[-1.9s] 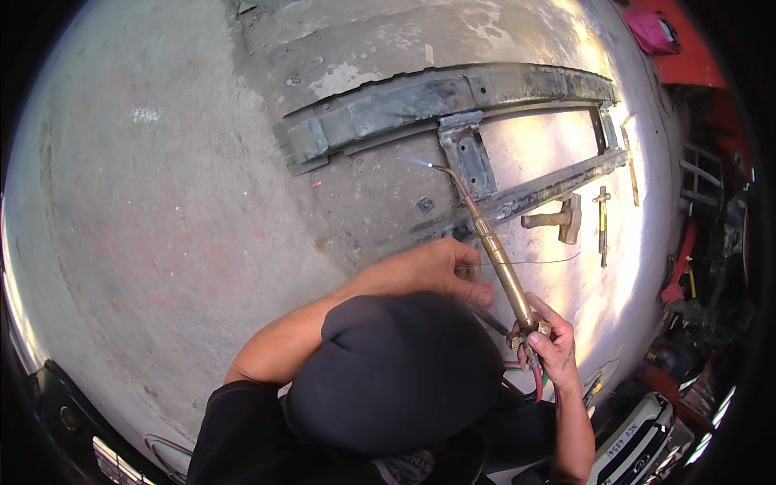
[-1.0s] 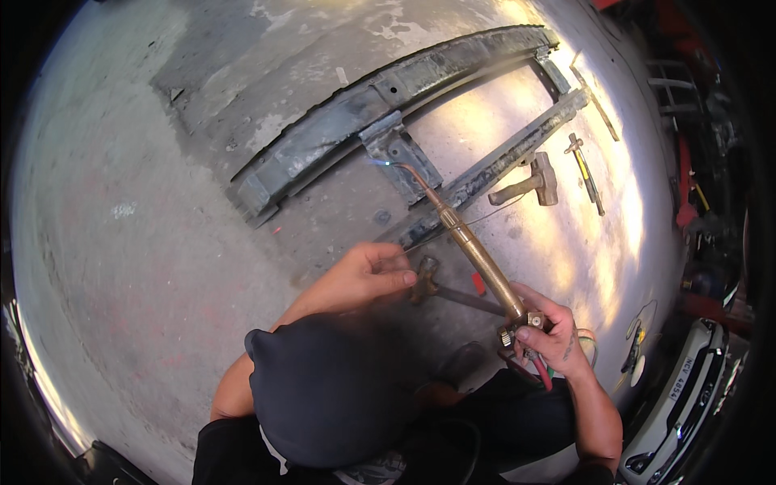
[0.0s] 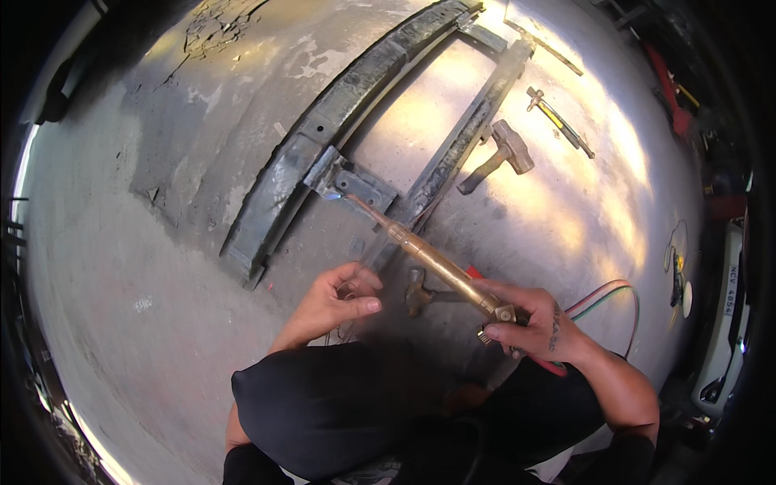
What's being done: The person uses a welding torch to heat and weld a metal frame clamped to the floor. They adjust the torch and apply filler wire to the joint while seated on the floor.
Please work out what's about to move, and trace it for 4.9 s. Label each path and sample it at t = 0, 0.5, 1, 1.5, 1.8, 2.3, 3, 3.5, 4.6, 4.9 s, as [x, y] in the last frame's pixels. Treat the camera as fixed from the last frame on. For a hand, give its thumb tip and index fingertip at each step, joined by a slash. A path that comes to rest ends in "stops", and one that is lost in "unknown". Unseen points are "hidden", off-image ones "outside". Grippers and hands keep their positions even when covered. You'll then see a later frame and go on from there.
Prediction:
brass welding torch: [434, 261] [423, 253] [450, 250] [459, 255] [467, 249] [494, 215] [459, 238] [416, 238] [383, 242] [385, 236]
looped copper-colored filler wire: [383, 263] [536, 345] [459, 275] [386, 246] [285, 195] [303, 180] [287, 216] [627, 308] [495, 334] [492, 325]
left hand: [379, 305]/[376, 287] [546, 384]/[533, 345] [485, 327]/[465, 290] [410, 166]/[398, 164] [285, 85]/[289, 88] [309, 88]/[309, 94] [303, 99]/[305, 107] [622, 362]/[609, 332] [628, 363]/[631, 337] [620, 358]/[626, 327]
right hand: [491, 334]/[474, 284] [475, 320]/[454, 270] [485, 311]/[462, 263] [490, 318]/[466, 268] [500, 308]/[478, 260] [519, 271]/[503, 230] [496, 290]/[479, 247] [473, 296]/[462, 252] [423, 302]/[422, 257] [422, 299]/[421, 255]

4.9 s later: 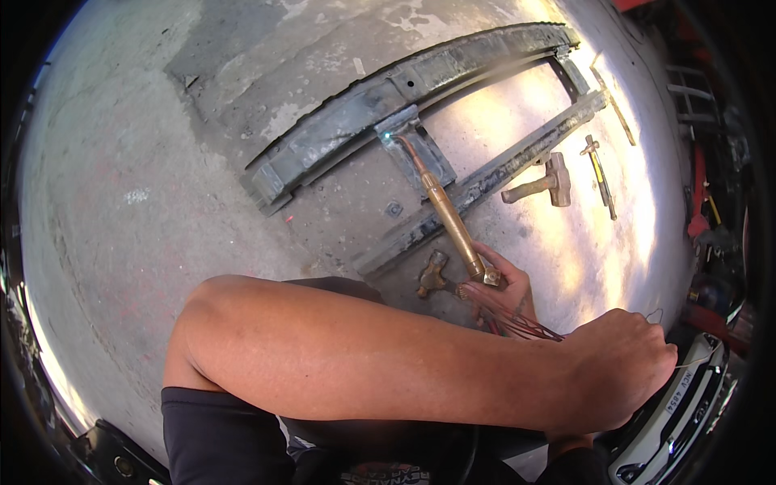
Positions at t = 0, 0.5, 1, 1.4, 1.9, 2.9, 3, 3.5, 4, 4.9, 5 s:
brass welding torch: [449, 215] [454, 218] [460, 217] [457, 218] [455, 217] [466, 214] [459, 212] [463, 217] [458, 212] [448, 217] [447, 218]
looped copper-colored filler wire: [543, 332] [541, 329] [535, 329] [529, 327] [521, 322] [508, 319] [504, 318] [518, 316] [497, 319] [503, 319] [504, 319]
left hand: [632, 385]/[640, 365] [622, 393]/[637, 359] [612, 394]/[633, 358] [609, 388]/[621, 362] [606, 385]/[617, 362] [590, 385]/[603, 364] [588, 385]/[596, 364] [602, 382]/[601, 360] [592, 382]/[597, 363] [585, 386]/[602, 366] [584, 386]/[601, 367]
right hand: [466, 287]/[472, 245] [470, 289]/[474, 247] [481, 279]/[476, 246] [478, 276]/[476, 243] [478, 275]/[474, 245] [481, 266]/[478, 236] [474, 268]/[472, 238] [473, 275]/[468, 243] [474, 278]/[470, 244] [470, 282]/[466, 250] [469, 282]/[465, 251]

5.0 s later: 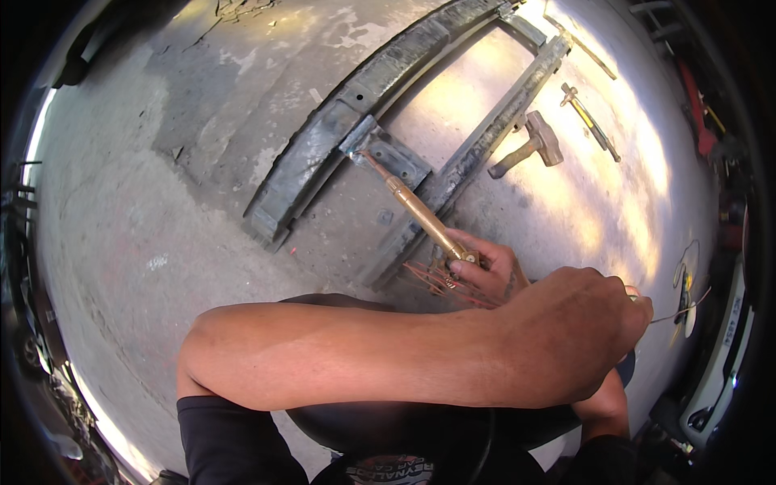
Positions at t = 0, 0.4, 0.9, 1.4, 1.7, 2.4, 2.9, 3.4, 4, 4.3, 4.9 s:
brass welding torch: [421, 211] [428, 206] [424, 208] [425, 209] [432, 200] [435, 197] [438, 193] [446, 196] [443, 198] stops
right hand: [458, 267]/[450, 237] [460, 261]/[454, 230] [455, 268]/[448, 234] [452, 273]/[449, 230] [457, 261]/[455, 220] [457, 255]/[456, 215] [458, 251]/[457, 211] [463, 242]/[462, 209] [467, 236]/[461, 211] [468, 235]/[462, 211] [463, 245]/[458, 212]

